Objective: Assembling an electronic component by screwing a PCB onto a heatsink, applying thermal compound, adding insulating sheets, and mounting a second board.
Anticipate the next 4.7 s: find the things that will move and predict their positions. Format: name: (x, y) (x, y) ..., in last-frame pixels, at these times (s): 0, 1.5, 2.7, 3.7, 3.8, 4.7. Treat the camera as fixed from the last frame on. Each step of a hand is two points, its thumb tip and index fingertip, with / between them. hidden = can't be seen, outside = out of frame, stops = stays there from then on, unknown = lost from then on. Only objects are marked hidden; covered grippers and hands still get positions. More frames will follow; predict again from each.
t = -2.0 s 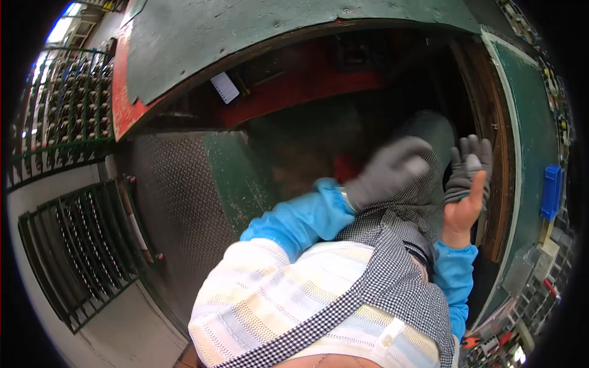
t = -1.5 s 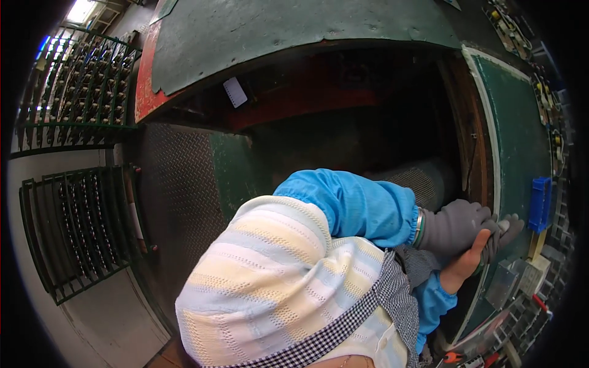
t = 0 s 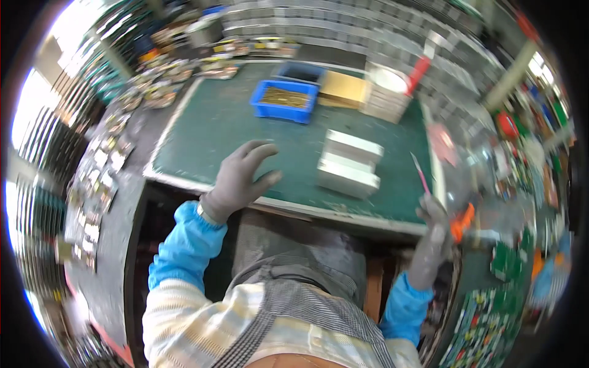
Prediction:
green circuit board with wires: hidden (120, 184) (242, 168) (238, 166) stops
left hand: (277, 174)/(274, 150) (105, 192)/(103, 182) (222, 168)/(224, 156) (229, 134)/(228, 108) (216, 142)/(214, 120) (216, 167)/(227, 155)
right hand: (444, 228)/(430, 202) (251, 209)/(251, 199) (252, 186)/(285, 157) (244, 164)/(249, 149) (240, 165)/(249, 152) (234, 164)/(251, 152)

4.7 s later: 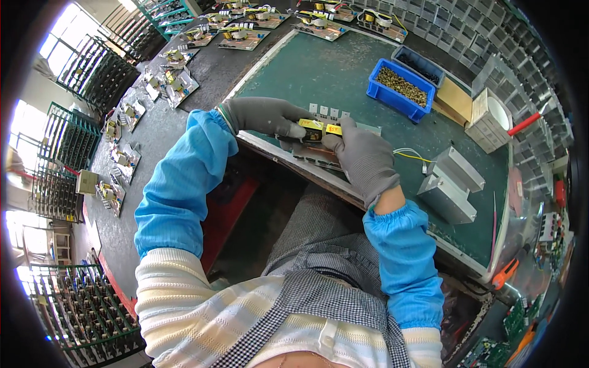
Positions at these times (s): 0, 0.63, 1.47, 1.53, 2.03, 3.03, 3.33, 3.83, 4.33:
green circuit board with wires: (322, 141) (321, 138) (329, 140) (326, 141) (324, 138) (315, 137) (350, 161) (473, 248) (503, 183)
left hand: (303, 137)/(313, 124) (294, 149)/(302, 121) (319, 151)/(317, 123) (319, 153)/(314, 126) (316, 153)/(315, 123) (305, 144)/(309, 110) (317, 158)/(315, 108) (489, 229)/(491, 165) (486, 137)/(464, 156)
right hand: (326, 139)/(345, 130) (322, 137)/(341, 129) (324, 142)/(346, 136) (322, 144)/(346, 137) (320, 145)/(343, 126) (323, 146)/(334, 113) (396, 176)/(391, 156) (481, 294)/(502, 271) (532, 203)/(519, 195)

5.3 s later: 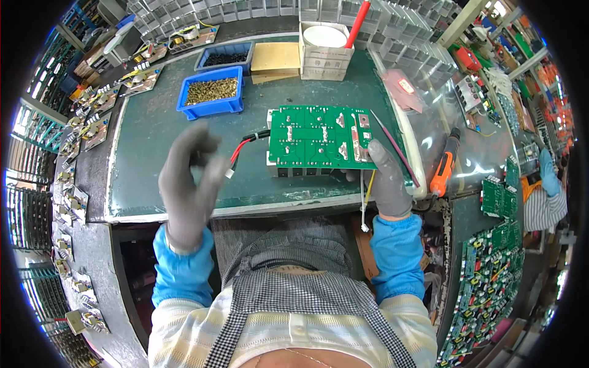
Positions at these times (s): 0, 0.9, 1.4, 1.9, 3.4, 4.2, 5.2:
left hand: (240, 163)/(224, 138) (277, 176)/(273, 154) (274, 174)/(271, 151) (275, 172)/(271, 150) (276, 164)/(272, 143) (274, 165)/(271, 143) (260, 176)/(260, 153)
right hand: (376, 137)/(346, 143) (364, 140)/(347, 134) stops

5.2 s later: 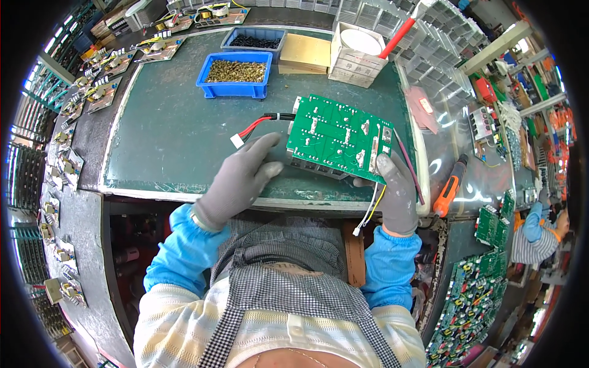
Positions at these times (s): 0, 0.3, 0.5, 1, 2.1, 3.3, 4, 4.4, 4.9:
left hand: (276, 169)/(279, 146) (274, 98)/(277, 85) (290, 105)/(293, 100) (292, 111)/(293, 107) (282, 158)/(293, 132) (283, 159)/(291, 132) (284, 156)/(293, 130) (256, 138)/(261, 103) (255, 84)/(259, 74)
right hand: (384, 155)/(366, 145) (385, 156)/(367, 146) (383, 157)/(366, 148) (382, 156)/(368, 148) (386, 154)/(369, 147) (387, 156)/(369, 149) (386, 153)/(370, 144) (439, 180)/(433, 170) (453, 186)/(452, 166)

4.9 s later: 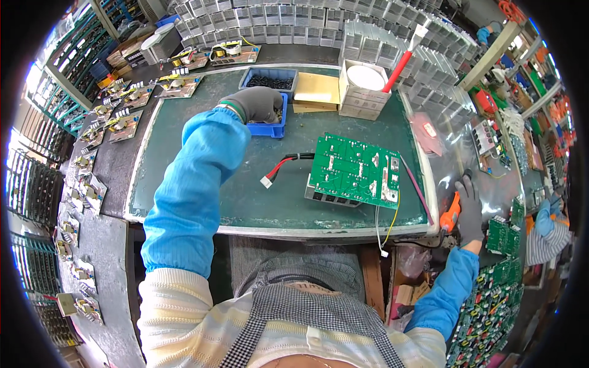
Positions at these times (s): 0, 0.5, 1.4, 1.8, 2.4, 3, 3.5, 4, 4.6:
orange and black electric screwdriver: (455, 204) (476, 202) (443, 267) (447, 291) (447, 270) (469, 237) (472, 194) (427, 137) (470, 215)
small brass screw: hidden hidden (323, 230) (334, 244) (339, 235) (356, 204) (368, 190) (360, 185) hidden
left hand: (272, 122)/(275, 112) (264, 107)/(265, 105) (309, 226)/(328, 231) (324, 236)/(342, 241) (330, 233)/(346, 230) (315, 225)/(327, 212) (340, 206)/(347, 168) (340, 207)/(345, 172) (350, 238)/(357, 175)
right hand: (462, 202)/(459, 183) (477, 192)/(478, 183) (485, 287)/(486, 210) (476, 302)/(483, 236) (476, 275)/(475, 224) (507, 262)/(506, 187) (515, 211)/(493, 138) (460, 132)/(426, 85) (532, 276)/(529, 137)

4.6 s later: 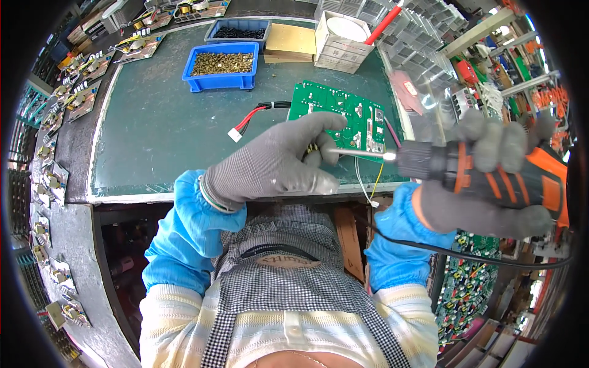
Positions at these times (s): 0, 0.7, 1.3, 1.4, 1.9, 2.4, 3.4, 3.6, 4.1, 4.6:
orange and black electric screwdriver: (483, 173) (473, 194) (469, 184) (465, 178) (447, 118) (416, 58) (465, 109) (452, 164) (460, 189) (456, 194)
small brass screw: (311, 147) (321, 168) (317, 163) (313, 162) (288, 131) (275, 131) hidden hidden hidden hidden
small brass screw: hidden hidden hidden hidden hidden hidden hidden (282, 162) (302, 171) (316, 168)
left hand: (338, 196)/(340, 126) (322, 181)/(325, 169) (322, 176)/(322, 165) (319, 172)/(319, 160) (277, 164)/(281, 157) (273, 140)/(278, 123) (258, 147)/(279, 151) (264, 147)/(290, 165) (287, 157)/(308, 166) (297, 156)/(323, 161)
right hand: (539, 244)/(541, 106) (516, 249)/(513, 128) (513, 237)/(506, 125) (513, 232)/(504, 123) (490, 127)/(432, 67) (448, 39)/(384, 32) (558, 195)/(488, 0) (514, 247)/(491, 70) (496, 246)/(496, 128) (490, 247)/(484, 147)

